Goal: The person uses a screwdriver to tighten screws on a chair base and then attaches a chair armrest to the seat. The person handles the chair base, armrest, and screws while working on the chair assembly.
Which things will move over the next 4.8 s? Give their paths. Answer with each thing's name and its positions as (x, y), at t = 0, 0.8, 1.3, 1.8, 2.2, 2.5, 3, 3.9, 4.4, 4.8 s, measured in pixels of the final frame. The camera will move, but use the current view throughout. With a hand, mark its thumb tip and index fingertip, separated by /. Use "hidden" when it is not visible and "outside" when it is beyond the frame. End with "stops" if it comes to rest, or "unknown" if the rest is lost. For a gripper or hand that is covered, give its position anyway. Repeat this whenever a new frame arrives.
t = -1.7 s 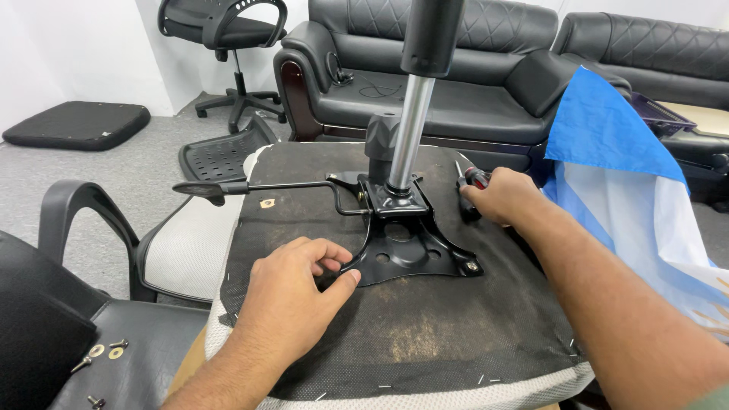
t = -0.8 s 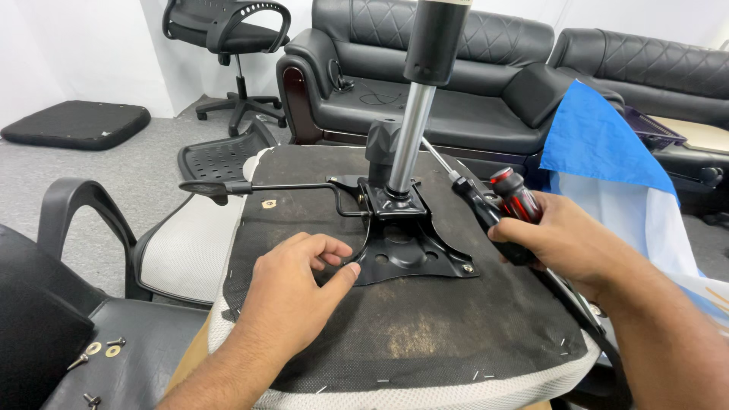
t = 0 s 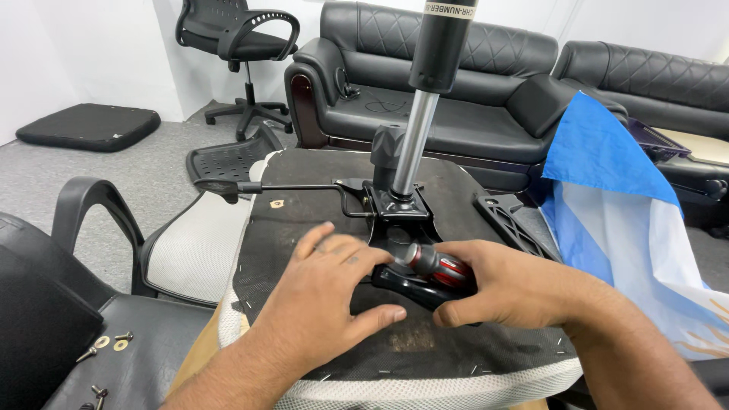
pair of screwdrivers, red and black handles: (427, 279) (392, 293) (389, 291) (370, 311) (341, 315) (315, 319) (210, 333) (56, 352) (53, 373) (87, 395)
left hand: (401, 309)/(387, 254) (389, 320)/(374, 225) (393, 320)/(370, 264) (384, 344)/(349, 304) (345, 339)/(320, 315) (326, 339)/(298, 314) (263, 337)/(229, 325) (147, 354)/(126, 355) (121, 368)/(86, 391) (139, 392)/outside
right hand: (440, 323)/(424, 288) (390, 262)/(385, 251) (422, 334)/(418, 287) (402, 324)/(388, 295) (445, 211)/(394, 253) (379, 271)/(368, 253) (312, 351)/(313, 264) (229, 356)/(238, 262) (228, 355)/(235, 264) (225, 356)/(232, 265)

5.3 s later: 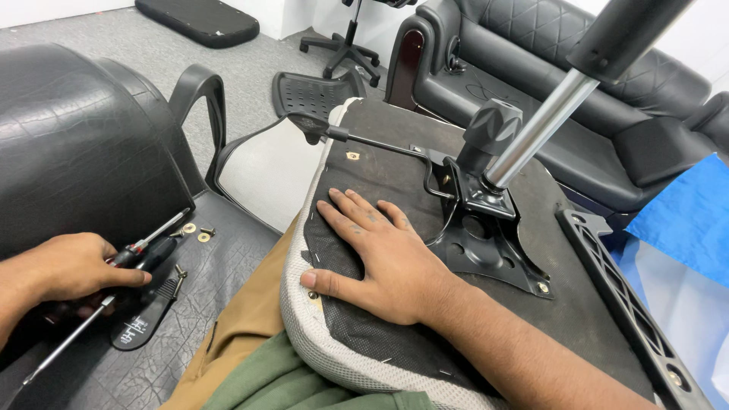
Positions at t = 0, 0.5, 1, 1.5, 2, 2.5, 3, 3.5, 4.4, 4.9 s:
pair of screwdrivers, red and black handles: (134, 262) (129, 269) (122, 274) (126, 290) (123, 301) (133, 272) stops
left hand: (143, 279)/(110, 288) (137, 289)/(95, 297) (130, 300)/(93, 299) (133, 306)/(85, 317) (135, 289)/(80, 292) (232, 217)/(220, 217) (336, 193)/(330, 177) (341, 208)/(336, 190) (344, 204)/(339, 186) (346, 202)/(342, 186)

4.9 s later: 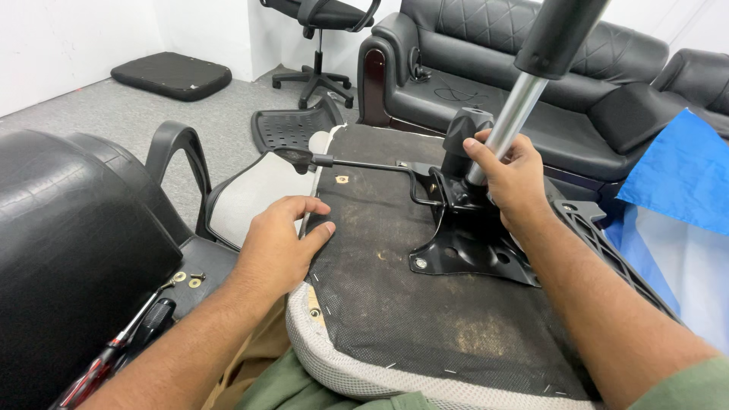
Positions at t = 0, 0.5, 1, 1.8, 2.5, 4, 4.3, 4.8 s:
chair seat with metal base and gas cylinder: (461, 244) (464, 244) (460, 240) (454, 238) (448, 245) (441, 246) stops
left hand: (329, 229)/(323, 214) (333, 228)/(327, 212) (331, 225)/(327, 212) (327, 221)/(327, 209) (329, 210)/(328, 198) (325, 210)/(322, 201) (323, 210)/(320, 202) (297, 207)/(292, 206)
right hand: (471, 148)/(482, 142) (479, 120)/(486, 140) (471, 122)/(484, 147) (470, 125)/(478, 143) (482, 132)/(485, 148) (479, 131)/(484, 145) stops

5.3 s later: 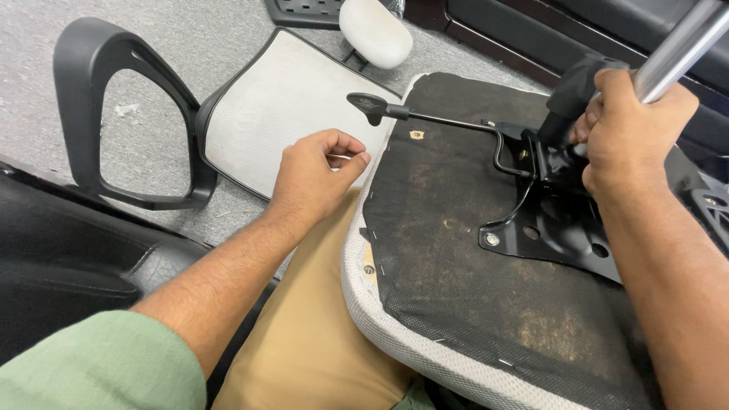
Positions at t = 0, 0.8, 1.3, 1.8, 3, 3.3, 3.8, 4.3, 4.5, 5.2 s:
black loop armrest with attached mesh backrest: (97, 102) (97, 102) (97, 102) (97, 102) (106, 113) (108, 112) (123, 122) (157, 135) (171, 141) (233, 151)
chair seat with metal base and gas cylinder: (541, 230) (529, 225) (526, 224) (525, 222) (520, 227) (518, 228) (516, 226) stops
left hand: (365, 158)/(358, 157) (256, 136)/(246, 137) (161, 127)/(139, 116) (136, 128)/(107, 117) (128, 125)/(64, 111) (125, 126)/(69, 114) (145, 130)/(96, 119) (178, 140)/(141, 106) (193, 151)/(184, 142) (237, 133)/(230, 140)
right hand: (603, 79)/(600, 90) (575, 70)/(578, 91) (570, 70)/(575, 95) (569, 67)/(571, 91) (551, 70)/(556, 90) (549, 73)/(552, 94) (544, 73)/(545, 88) (543, 73)/(546, 88) (543, 72)/(547, 89) (547, 75)/(553, 95)

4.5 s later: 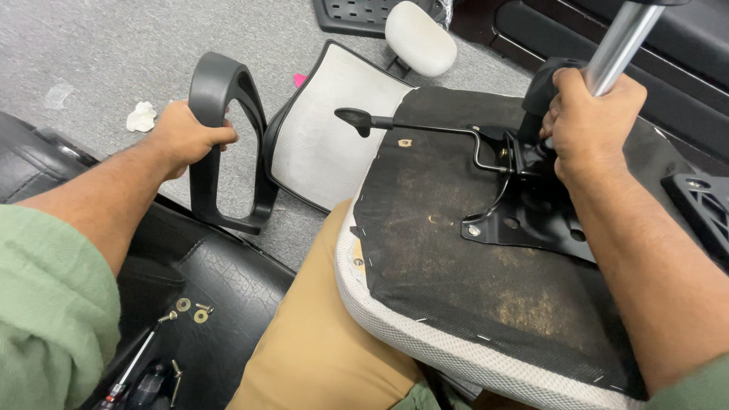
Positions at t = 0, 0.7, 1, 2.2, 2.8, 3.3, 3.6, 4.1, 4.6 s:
black loop armrest with attached mesh backrest: (214, 123) (254, 131) (266, 128) (283, 139) (285, 142) (280, 140) (280, 143) (276, 143) (272, 142)
left hand: (235, 139)/(228, 132) (272, 124)/(266, 131) (286, 117)/(280, 123) (311, 129)/(300, 135) (268, 51)/(307, 110) (257, 37)/(305, 100) (265, 38)/(306, 82) (260, 39)/(296, 76) (267, 39)/(279, 63)
right hand: (560, 72)/(562, 89) (563, 76)/(568, 95) (567, 78)/(572, 99) (582, 81)/(583, 96) stops

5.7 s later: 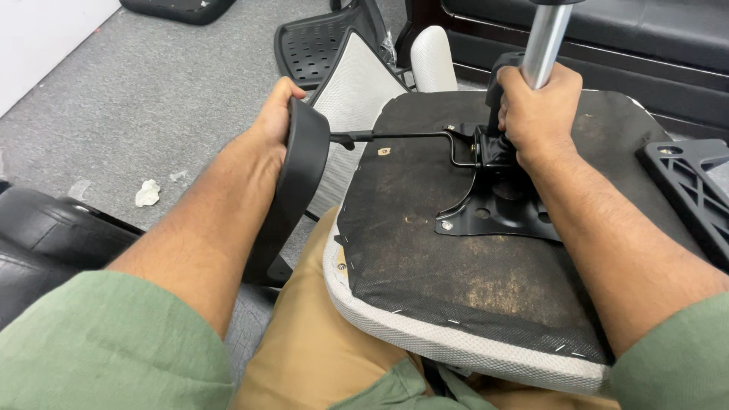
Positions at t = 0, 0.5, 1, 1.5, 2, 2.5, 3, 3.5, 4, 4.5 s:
black loop armrest with attached mesh backrest: (296, 182) (305, 179) (376, 171) (401, 150) (394, 161) (391, 165) (400, 144) (393, 137) stops
chair seat with metal base and gas cylinder: (494, 214) (500, 211) (509, 203) (560, 208) (566, 210) (565, 209) (569, 196) (547, 198) (531, 198) (548, 201)
left hand: (302, 86)/(313, 108) (304, 78)/(324, 120) (423, 27)/(435, 90) (555, 123)/(458, 160) (547, 151)/(457, 174) (555, 165)/(471, 175) (564, 112)/(537, 138) (563, 137)/(512, 166) (560, 154)/(473, 153) (551, 163)/(521, 175)
right hand: (501, 72)/(508, 88) (515, 69)/(522, 87) (528, 60)/(533, 78) (541, 52)/(545, 62) (548, 42)/(550, 61) (545, 43)/(542, 56) (543, 19)/(540, 30) (552, 25)/(551, 46) (562, 6)/(562, 51) (566, 21)/(563, 40)

